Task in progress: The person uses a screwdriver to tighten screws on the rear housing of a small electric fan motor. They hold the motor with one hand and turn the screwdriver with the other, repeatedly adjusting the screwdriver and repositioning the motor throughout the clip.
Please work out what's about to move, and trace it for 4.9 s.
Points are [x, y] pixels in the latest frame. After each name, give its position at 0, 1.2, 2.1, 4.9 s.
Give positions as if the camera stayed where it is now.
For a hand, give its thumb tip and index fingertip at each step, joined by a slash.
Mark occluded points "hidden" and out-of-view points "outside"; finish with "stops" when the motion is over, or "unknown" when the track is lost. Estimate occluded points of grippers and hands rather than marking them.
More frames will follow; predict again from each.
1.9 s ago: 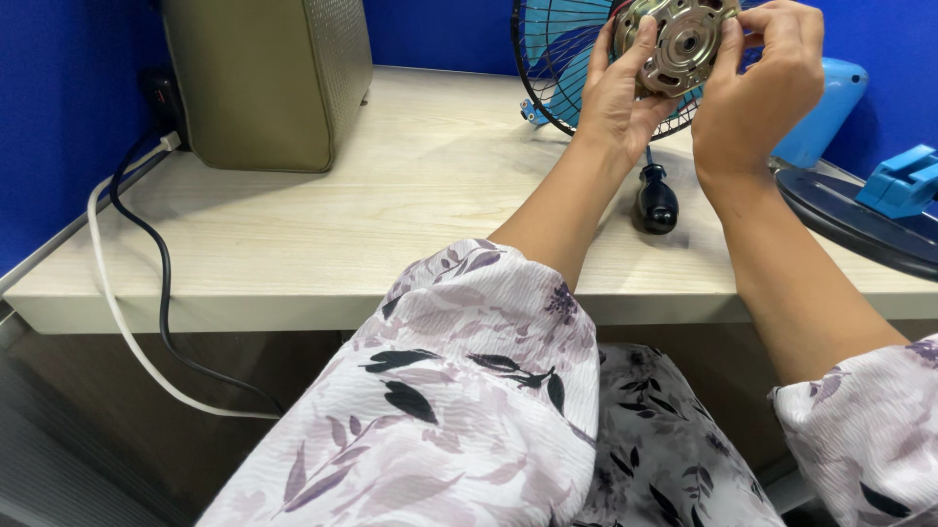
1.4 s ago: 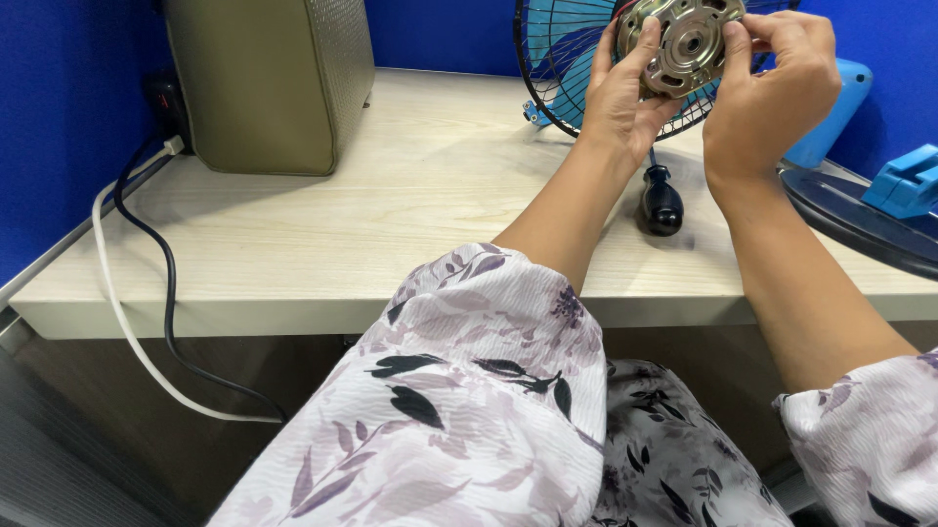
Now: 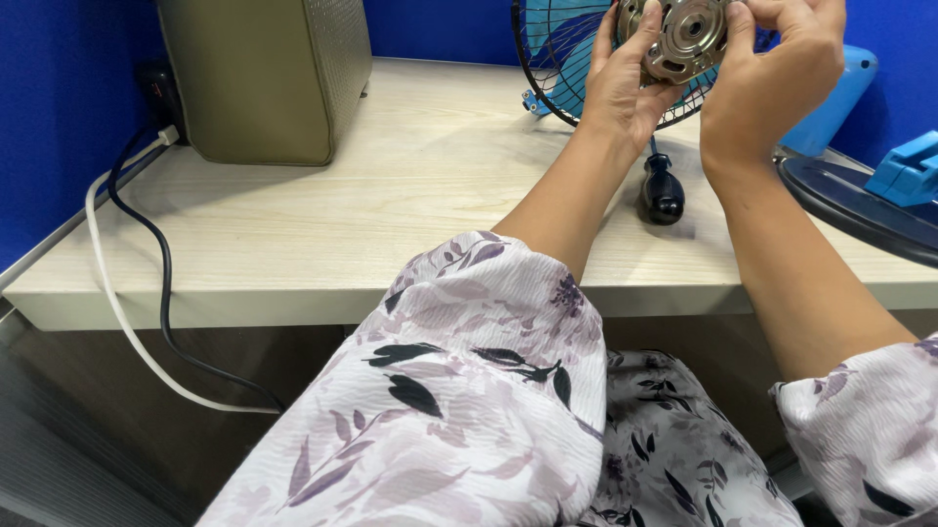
black-handled screwdriver: [660, 179] [660, 179] [727, 176] hidden
right hand: [732, 8]/[744, 18] [750, 4]/[753, 19] [757, 172]/[776, 210] unknown

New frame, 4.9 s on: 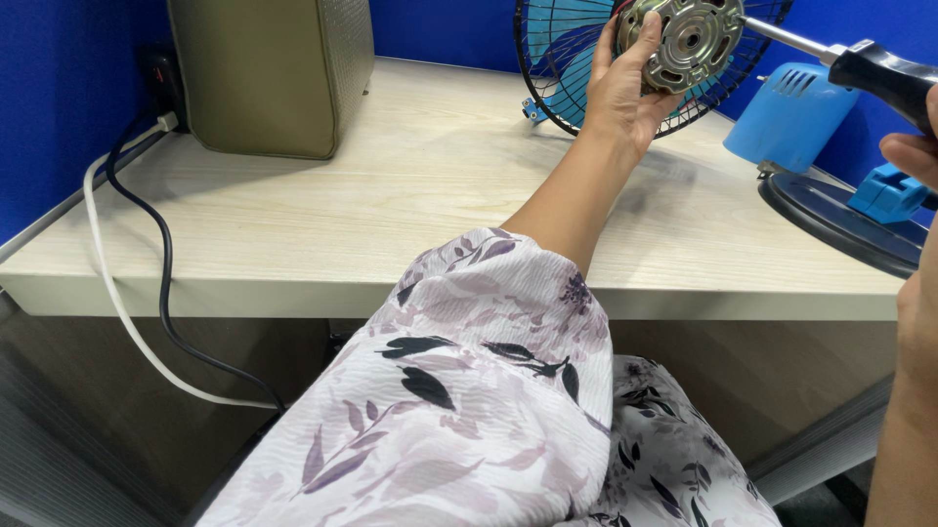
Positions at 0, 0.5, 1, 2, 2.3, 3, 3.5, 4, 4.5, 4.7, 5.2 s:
black-handled screwdriver: hidden hidden hidden [861, 39] [856, 52] [856, 62] stops

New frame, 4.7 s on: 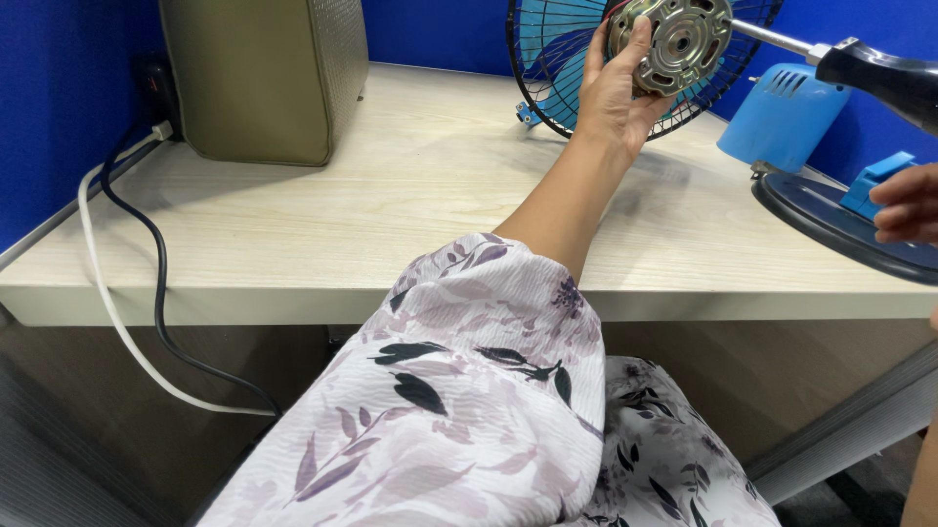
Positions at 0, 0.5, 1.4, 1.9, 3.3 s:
right hand: [886, 228]/[876, 184] [880, 187]/[875, 156] [872, 170]/[875, 148] [880, 175]/[882, 146] [873, 171]/[875, 166]

